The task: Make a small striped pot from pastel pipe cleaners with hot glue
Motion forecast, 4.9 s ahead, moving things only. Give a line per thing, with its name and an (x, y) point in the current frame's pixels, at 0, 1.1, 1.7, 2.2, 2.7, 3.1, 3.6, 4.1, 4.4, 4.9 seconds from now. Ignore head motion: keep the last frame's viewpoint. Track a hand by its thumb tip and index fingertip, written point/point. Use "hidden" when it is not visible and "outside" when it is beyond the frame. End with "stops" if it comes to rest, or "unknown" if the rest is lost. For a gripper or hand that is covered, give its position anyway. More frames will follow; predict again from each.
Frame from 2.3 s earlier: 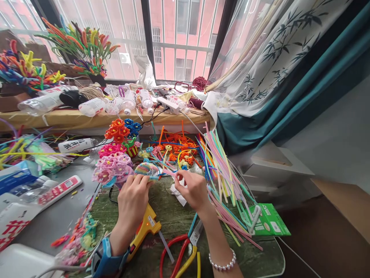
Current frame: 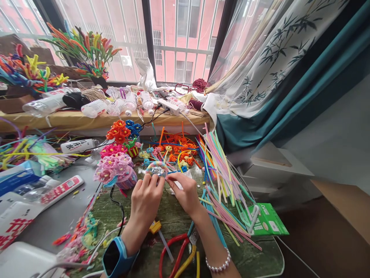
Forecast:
small striped pastel pot: (157, 171) (159, 169) (160, 170) (166, 190) (165, 192) (163, 195) (161, 197) (164, 190) (164, 190) (167, 193)
folded pink pipe cleaner: (166, 177) (167, 175) (169, 168) (172, 189) (170, 191) (168, 195) (166, 198) (168, 190) (168, 191) (172, 194)
left hand: (158, 182)/(161, 181) (160, 180)/(164, 179) (160, 180)/(164, 185) (161, 181)/(164, 185) (161, 181)/(162, 187) (160, 183)/(162, 189) (160, 181)/(160, 191) (168, 196)/(168, 177) (168, 196)/(170, 177) (166, 200)/(173, 182)
right hand: (168, 180)/(164, 180) (166, 181)/(175, 172) (174, 173)/(180, 168) (168, 181)/(166, 176) (166, 186)/(165, 180) (163, 189)/(165, 183) (163, 189)/(165, 185) (167, 183)/(169, 181) (166, 184)/(167, 179) (167, 185)/(169, 176)

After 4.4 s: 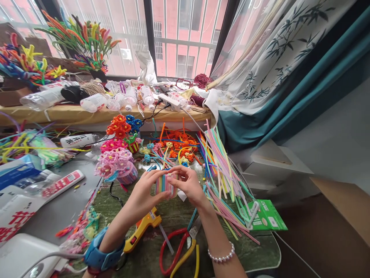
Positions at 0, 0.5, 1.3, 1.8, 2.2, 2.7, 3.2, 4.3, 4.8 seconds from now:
small striped pastel pot: (165, 185) (167, 188) (166, 185) (165, 187) (164, 177) (157, 174) stops
left hand: (168, 192)/(170, 173) (167, 196)/(173, 178) (159, 194)/(167, 173) (161, 197)/(167, 173) (160, 182)/(162, 180) (151, 183)/(155, 176) (178, 206)/(181, 209) (200, 217)/(211, 211) (203, 208)/(208, 200)
right hand: (166, 180)/(168, 175) (168, 181)/(169, 172) (168, 196)/(167, 169) (165, 206)/(163, 170) (169, 195)/(166, 168) (218, 206)/(213, 205) (214, 202)/(209, 198) (221, 208)/(219, 212) (224, 207)/(219, 204)

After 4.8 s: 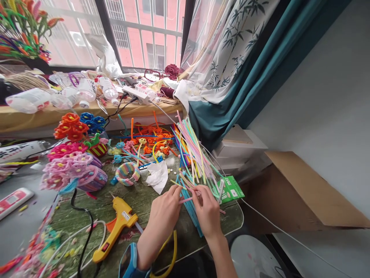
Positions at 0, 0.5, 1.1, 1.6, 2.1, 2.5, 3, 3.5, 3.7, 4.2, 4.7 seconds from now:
pale yellow pipe cleaner: (181, 185) (183, 183) (158, 185) (132, 198) (138, 206) (138, 201) (141, 200) (141, 202) (140, 202) (140, 195) (141, 173)
left hand: (178, 199)/(183, 190) (184, 188)/(186, 189) (151, 187)/(153, 187) (123, 202)/(132, 197) (132, 207)/(141, 217) (131, 211)/(135, 229) (130, 210)/(131, 229) (133, 213)/(132, 231) (134, 212)/(130, 233) (139, 203)/(135, 190) (137, 180)/(139, 174)
right hand: (195, 193)/(192, 192) (189, 191)/(187, 189) (181, 191)/(182, 185) (156, 191)/(159, 190) (136, 193)/(140, 195) (134, 191)/(137, 195) (150, 187)/(147, 187) (135, 199)/(133, 203) (133, 201)/(132, 204) (142, 183)/(144, 188) (138, 167)/(140, 171)

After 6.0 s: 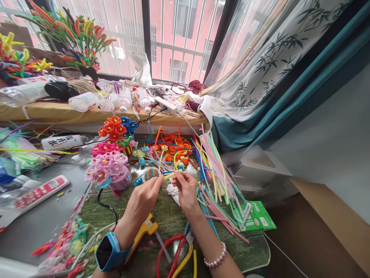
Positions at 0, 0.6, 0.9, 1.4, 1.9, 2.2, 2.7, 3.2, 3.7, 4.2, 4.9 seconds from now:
pale yellow pipe cleaner: (168, 176) (167, 176) (167, 177) (167, 179) (166, 179) (166, 180) (166, 188) (165, 188) (165, 187) stops
left hand: (158, 185)/(166, 179) (155, 186)/(164, 181) (159, 183)/(163, 176) (156, 185)/(164, 179) (157, 183)/(163, 180) (156, 182)/(162, 180) (160, 189)/(166, 186) (161, 189)/(167, 189) (164, 189)/(165, 191) (162, 187)/(165, 189) (166, 187)/(165, 186)
right hand: (176, 171)/(175, 174) (176, 172)/(175, 175) (177, 172)/(176, 176) (175, 173)/(176, 176) (175, 176)/(175, 176) (174, 177)/(174, 178) (166, 188)/(167, 195) (167, 189)/(166, 196) (166, 188)/(165, 193) (163, 187)/(161, 192) (165, 188)/(161, 190)

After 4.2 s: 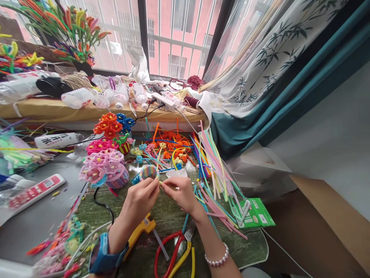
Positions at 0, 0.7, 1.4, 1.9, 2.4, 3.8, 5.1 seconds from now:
yellow hot glue gun: (143, 227) (143, 227) (143, 227) (143, 227) (143, 227) (138, 218) (139, 204)
left hand: (159, 185)/(162, 187) (163, 186)/(162, 185) (159, 181)/(160, 176) (159, 183)/(159, 179) (154, 178)/(155, 176) (139, 228)/(137, 220) (143, 212)/(144, 221)
right hand: (160, 185)/(158, 190) (162, 186)/(158, 188) (164, 180)/(163, 180) (168, 180)/(170, 177) (165, 186)/(167, 181) (169, 180)/(167, 180) (167, 183)/(164, 182)

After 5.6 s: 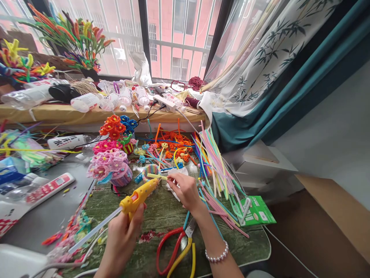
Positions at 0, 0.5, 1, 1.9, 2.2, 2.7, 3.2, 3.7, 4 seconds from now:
small striped pastel pot: (151, 171) (151, 171) (151, 171) (151, 171) (153, 173) (151, 167) (154, 167) (160, 170) (160, 170)
pale yellow pipe cleaner: (157, 176) (158, 176) (158, 176) (164, 171) (166, 172) (165, 178) stops
yellow hot glue gun: (139, 198) (132, 198) (127, 197) (151, 221) stops
left hand: (143, 207)/(142, 217) (137, 206)/(139, 211) (131, 205)/(132, 209) (138, 219)/(141, 205) (145, 182)/(150, 180) (150, 179)/(151, 179) (153, 181)/(156, 181) (155, 184)/(160, 184) (159, 183)/(161, 182)
right hand: (168, 181)/(166, 180) (169, 180)/(167, 180) (169, 181)/(167, 180) (174, 176)/(174, 176) (176, 177)/(175, 178) (173, 182)/(172, 184) (169, 181)/(167, 183) (167, 179)/(165, 180) (165, 179)/(165, 179)

